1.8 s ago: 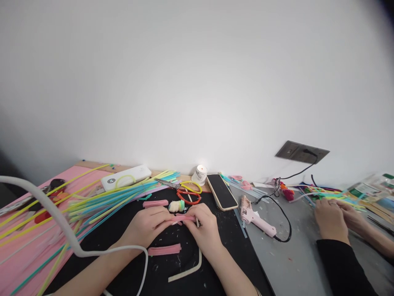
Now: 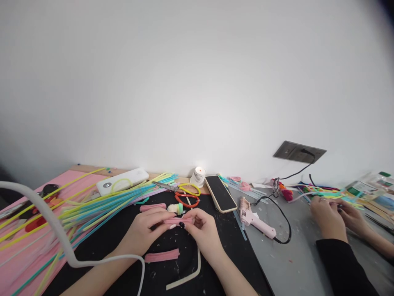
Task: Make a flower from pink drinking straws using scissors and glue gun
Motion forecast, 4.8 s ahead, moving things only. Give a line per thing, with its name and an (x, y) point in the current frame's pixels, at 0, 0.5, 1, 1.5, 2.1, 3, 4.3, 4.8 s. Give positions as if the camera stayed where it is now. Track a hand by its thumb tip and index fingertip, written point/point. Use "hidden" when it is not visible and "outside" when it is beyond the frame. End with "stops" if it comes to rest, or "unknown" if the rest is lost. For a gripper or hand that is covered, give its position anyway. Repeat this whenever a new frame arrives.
left hand: (171, 221)/(176, 218) (169, 221)/(177, 219) (167, 220)/(176, 220) (169, 219)/(175, 215) (166, 219)/(172, 220) (167, 219)/(170, 220) (168, 220)/(172, 222) (167, 217)/(171, 211)
right hand: (183, 225)/(182, 222) (186, 223)/(183, 221) (186, 220)/(184, 223) (187, 220)/(185, 224) (188, 220)/(186, 223) (188, 221)/(186, 223) (188, 221)/(183, 222) (191, 217)/(187, 218)

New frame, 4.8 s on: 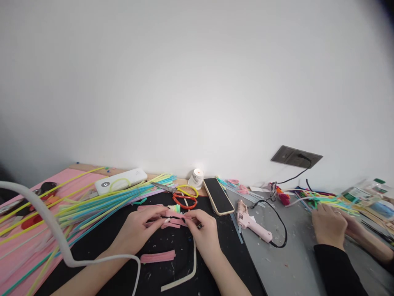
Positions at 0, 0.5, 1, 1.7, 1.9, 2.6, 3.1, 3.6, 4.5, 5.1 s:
bunch of short pink straws: (158, 257) (158, 257) (158, 257) (158, 257) (161, 248) stops
left hand: (164, 217)/(169, 211) (162, 225)/(169, 224) (162, 221)/(167, 224) (163, 221)/(170, 220) (164, 218)/(170, 216) (168, 225)/(173, 225) (171, 227)/(171, 229) (172, 227)/(174, 232) (170, 219)/(173, 225) (170, 221)/(169, 227)
right hand: (188, 218)/(184, 218) (191, 217)/(182, 214) (192, 219)/(183, 214) (165, 261)/(165, 253) (172, 247)/(168, 248) (176, 232)/(174, 232) (175, 229)/(179, 233) (182, 226)/(184, 232) (187, 219)/(185, 230) (185, 220)/(182, 231)

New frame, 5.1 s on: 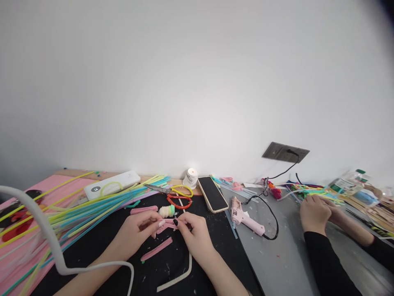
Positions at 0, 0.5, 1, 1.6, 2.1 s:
pair of short pink straw pieces: (169, 225) (170, 229) (169, 227) (167, 211) (167, 212)
left hand: (164, 222)/(163, 228) (166, 233)/(159, 244) (165, 228)/(166, 236) (160, 217)/(159, 226) (158, 217)/(157, 226)
right hand: (179, 220)/(177, 231) (179, 220)/(175, 232) (180, 221)/(177, 229) (246, 218)/(246, 208) unknown

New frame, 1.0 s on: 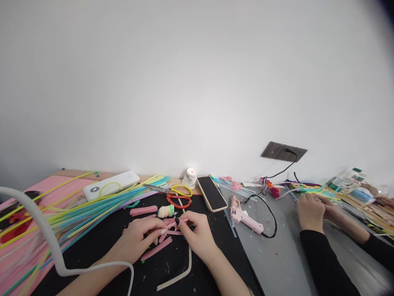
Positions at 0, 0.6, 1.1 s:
pair of short pink straw pieces: (169, 227) (166, 211) (166, 212)
left hand: (164, 228)/(166, 236) (160, 217)/(159, 226) (158, 217)/(156, 226)
right hand: (180, 221)/(177, 228) (245, 217)/(245, 207) unknown

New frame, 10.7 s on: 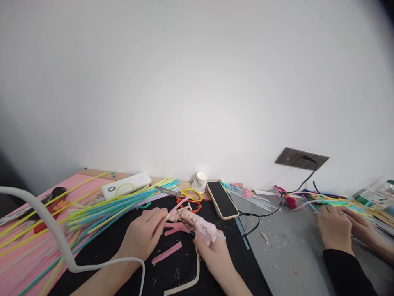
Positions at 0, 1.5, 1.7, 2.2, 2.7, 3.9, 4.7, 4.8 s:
pink hot glue gun: hidden hidden (232, 215) (257, 229) (260, 234) (338, 203) stops
pair of short pink straw pieces: (177, 207) (175, 205) (174, 204) (175, 204) (175, 204) (176, 222) stops
left hand: (164, 217)/(169, 217) (161, 215)/(166, 217) (161, 215)/(165, 218) (162, 216)/(165, 218) (162, 215)/(165, 217) (169, 221)/(174, 225) (175, 228)/(177, 225) (175, 227)/(178, 227)

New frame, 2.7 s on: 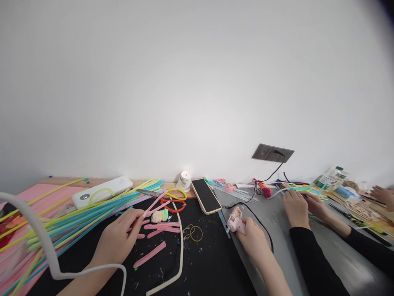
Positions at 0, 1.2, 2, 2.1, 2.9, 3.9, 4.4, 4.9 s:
pink hot glue gun: (237, 222) (287, 186) stops
pair of short pink straw pieces: (156, 205) (157, 222) (158, 225) (158, 225) (159, 225) (163, 220) stops
left hand: (143, 217)/(146, 218) (150, 221)/(155, 225) (156, 228)/(159, 225) (156, 227)/(160, 226) (153, 228)/(159, 227) (150, 224)/(152, 223) (149, 226)/(154, 225) (149, 227)/(155, 227)
right hand: (242, 230)/(242, 227) (167, 222)/(160, 216) (168, 223)/(160, 221) (167, 223)/(159, 221) (165, 224)/(158, 223) (174, 219)/(170, 212) (173, 216)/(173, 215) (174, 215)/(173, 214)

